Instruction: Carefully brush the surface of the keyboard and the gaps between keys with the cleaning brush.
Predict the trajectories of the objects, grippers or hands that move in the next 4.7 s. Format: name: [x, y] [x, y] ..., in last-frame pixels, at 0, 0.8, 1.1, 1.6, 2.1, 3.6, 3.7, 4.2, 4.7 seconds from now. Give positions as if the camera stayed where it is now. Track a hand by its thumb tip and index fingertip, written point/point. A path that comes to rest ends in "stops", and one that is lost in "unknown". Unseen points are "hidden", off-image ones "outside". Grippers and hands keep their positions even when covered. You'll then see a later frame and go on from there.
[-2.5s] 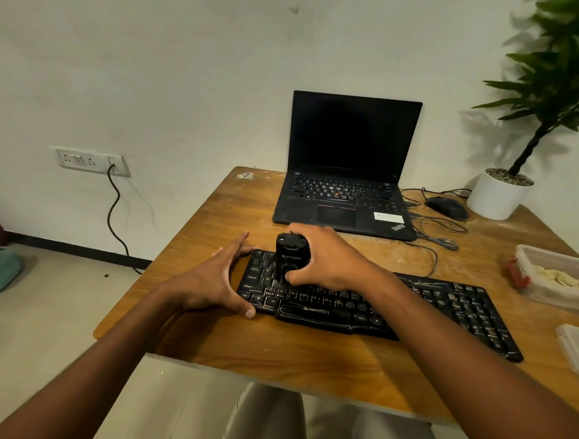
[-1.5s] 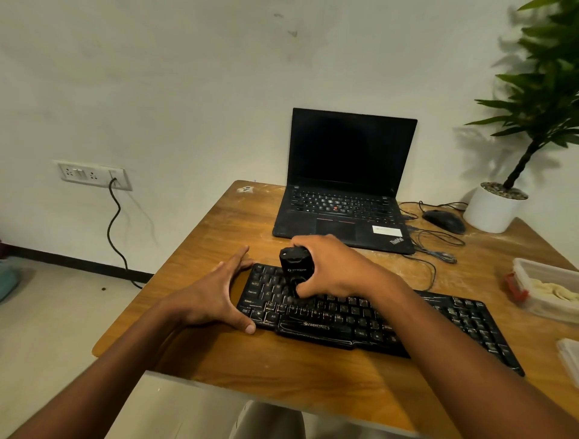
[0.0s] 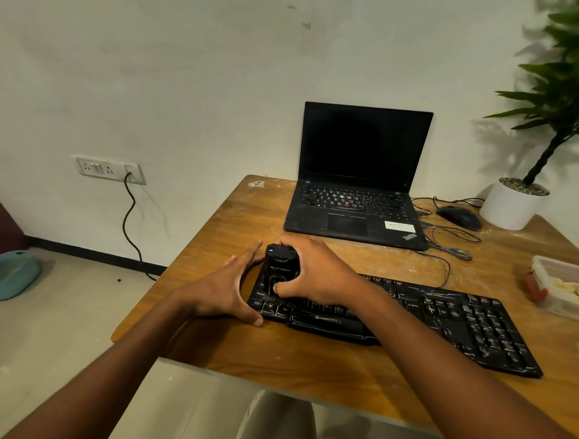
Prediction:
black cleaning brush: [281, 269] [287, 267] [287, 272] [276, 269] [297, 269] [295, 263] [282, 268] [285, 279] [276, 279]
left hand: [263, 325]/[263, 241] [262, 326]/[262, 242] [262, 325]/[261, 242] [262, 326]/[266, 247] [263, 325]/[262, 242] [246, 326]/[262, 248] [247, 327]/[264, 251] stops
right hand: [273, 291]/[274, 261] [281, 289]/[281, 259] [278, 293]/[277, 262] [267, 291]/[267, 261] [288, 291]/[288, 259] [286, 281]/[289, 251] [271, 286]/[276, 255] [280, 305]/[274, 271] [270, 304]/[264, 267]

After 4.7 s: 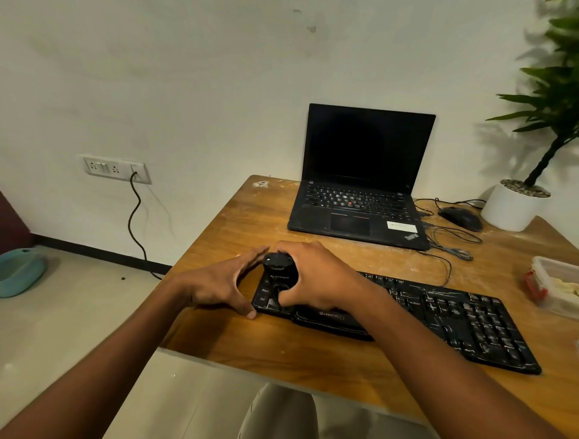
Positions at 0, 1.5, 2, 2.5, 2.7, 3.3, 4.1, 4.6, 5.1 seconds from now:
black cleaning brush: [281, 275] [282, 276] [291, 277] [288, 276] [293, 273] [278, 267] [277, 282] [274, 284] [270, 286]
right hand: [275, 300]/[269, 263] [273, 298]/[270, 264] [281, 301]/[278, 267] [280, 297]/[278, 265] [286, 296]/[284, 265] [269, 286]/[270, 257] [276, 301]/[262, 259] [271, 300]/[259, 259] [266, 298]/[253, 261]

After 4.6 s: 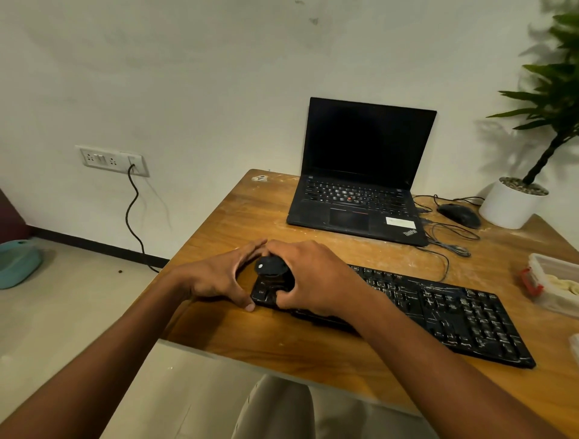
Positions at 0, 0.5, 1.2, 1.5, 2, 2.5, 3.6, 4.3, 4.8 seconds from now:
black cleaning brush: [273, 277] [269, 279] [266, 266] [280, 245] [276, 255] [279, 253] [288, 254] [289, 256] [298, 252]
right hand: [271, 293]/[259, 252] [265, 291]/[253, 254] [256, 286]/[255, 253] [271, 264]/[271, 235] [268, 273]/[267, 244] [269, 272]/[271, 243] [279, 270]/[277, 232] [279, 274]/[277, 236] [288, 268]/[285, 231]

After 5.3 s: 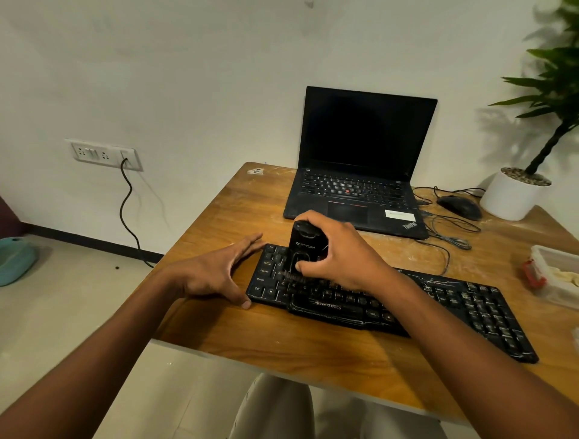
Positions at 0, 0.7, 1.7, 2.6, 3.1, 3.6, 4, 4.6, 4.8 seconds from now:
black cleaning brush: [306, 247] [315, 258] [310, 253] [297, 250] [290, 247] [283, 242] [275, 243] [281, 232] [277, 243]
right hand: [295, 265]/[292, 227] [306, 276]/[300, 241] [303, 269]/[296, 235] [289, 267]/[283, 228] [281, 263]/[276, 225] [277, 256]/[270, 221] [269, 258]/[260, 220] [274, 247]/[270, 210] [271, 259]/[264, 222]

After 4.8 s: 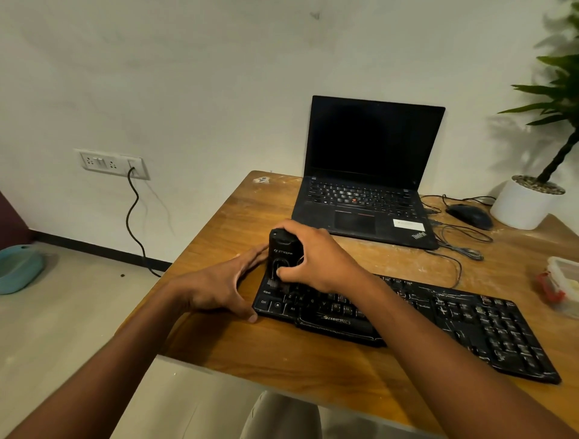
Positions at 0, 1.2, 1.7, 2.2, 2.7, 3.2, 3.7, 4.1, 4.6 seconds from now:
black cleaning brush: [284, 255] [294, 233] [299, 239] [311, 244] [319, 244] [328, 240] [325, 236] [324, 236] [301, 241]
right hand: [278, 271]/[271, 234] [286, 248]/[282, 212] [293, 256]/[286, 220] [305, 261]/[296, 227] [313, 260]/[303, 226] [321, 256]/[314, 221] [319, 250]/[314, 215] [317, 251]/[311, 216] [295, 256]/[288, 220]

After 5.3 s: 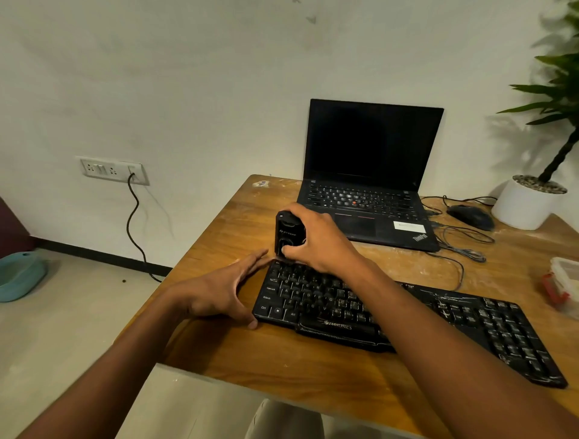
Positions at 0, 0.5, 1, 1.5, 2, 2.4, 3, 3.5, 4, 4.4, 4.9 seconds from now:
black cleaning brush: [290, 236] [280, 257] [282, 270] [281, 263] [295, 264] [301, 276] [362, 249] [352, 245] [347, 243] [360, 251] [368, 251]
right hand: [285, 250]/[278, 214] [276, 273]/[269, 238] [276, 288]/[267, 250] [275, 279]/[265, 241] [286, 278]/[279, 242] [293, 296]/[279, 257] [350, 266]/[354, 226] [343, 260]/[341, 224] [344, 260]/[332, 225] [357, 268]/[343, 235] [367, 269]/[352, 236]

